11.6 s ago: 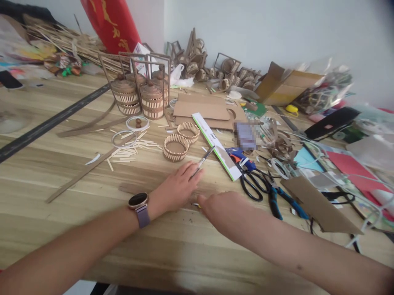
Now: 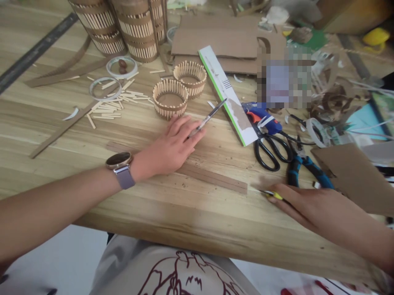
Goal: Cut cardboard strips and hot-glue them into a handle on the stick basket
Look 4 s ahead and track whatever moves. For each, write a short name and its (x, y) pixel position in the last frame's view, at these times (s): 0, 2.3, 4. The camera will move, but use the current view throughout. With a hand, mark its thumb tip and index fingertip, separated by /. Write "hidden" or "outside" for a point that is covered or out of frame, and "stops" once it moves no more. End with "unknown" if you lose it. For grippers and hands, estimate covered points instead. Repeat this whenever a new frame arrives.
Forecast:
yellow and black utility knife: (278, 196) (270, 190) (172, 166)
long brown cardboard strip: (180, 167) (178, 166) (160, 162)
left hand: (191, 148)/(207, 132) (191, 149)/(206, 134) (162, 144)/(173, 132)
right hand: (273, 196)/(276, 201) (259, 201)/(262, 183) (182, 166)/(181, 169)

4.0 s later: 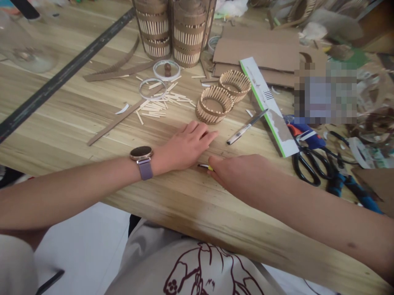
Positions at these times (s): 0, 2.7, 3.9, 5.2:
yellow and black utility knife: (211, 168) (261, 188) (217, 171) hidden
right hand: (223, 170)/(219, 172) (266, 191)/(266, 192) (222, 173)/(225, 175) unknown

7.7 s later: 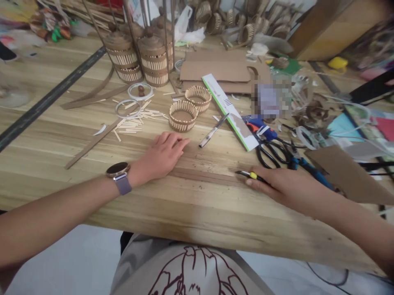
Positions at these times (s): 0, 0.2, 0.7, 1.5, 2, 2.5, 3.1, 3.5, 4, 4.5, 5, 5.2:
yellow and black utility knife: (255, 176) (254, 183) (257, 182) (258, 188) (238, 180) (213, 173) (212, 185) (210, 186) (208, 186) (206, 186) (206, 188) (208, 188)
long brown cardboard strip: (179, 172) (180, 173) (193, 185) (184, 153) (177, 169) (175, 180) (173, 178) stops
left hand: (181, 153)/(188, 142) (182, 152)/(187, 143) (208, 190)/(206, 188) (217, 169)/(207, 170) (194, 201)/(184, 206) (179, 180)/(176, 179) (190, 158)/(197, 145) (199, 161)/(204, 144) (199, 161)/(202, 144) (202, 166)/(203, 146) stops
right hand: (246, 181)/(242, 175) (250, 186)/(244, 176) (257, 181)/(251, 175) (241, 195)/(250, 201) (231, 191)/(229, 190) (207, 183)/(211, 182) (213, 190)/(218, 190) (211, 189)/(215, 188) (212, 189)/(215, 189) (224, 191)/(216, 192) (228, 190)/(216, 191) (230, 190)/(219, 192)

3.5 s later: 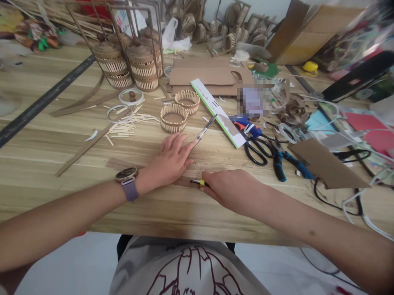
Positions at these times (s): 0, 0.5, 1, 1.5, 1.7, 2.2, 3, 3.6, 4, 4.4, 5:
yellow and black utility knife: (203, 183) (201, 183) (200, 183) (200, 185) (202, 186) (212, 188) (227, 190) (202, 183) (199, 183) (205, 186) hidden
right hand: (204, 186)/(208, 185) (206, 185)/(209, 185) (217, 186)/(209, 188) (221, 185)/(210, 187) (222, 185)/(212, 188) (223, 188)/(218, 188) (230, 191)/(231, 189) (203, 186)/(208, 186) (204, 185)/(206, 185) (222, 186)/(212, 189) unknown

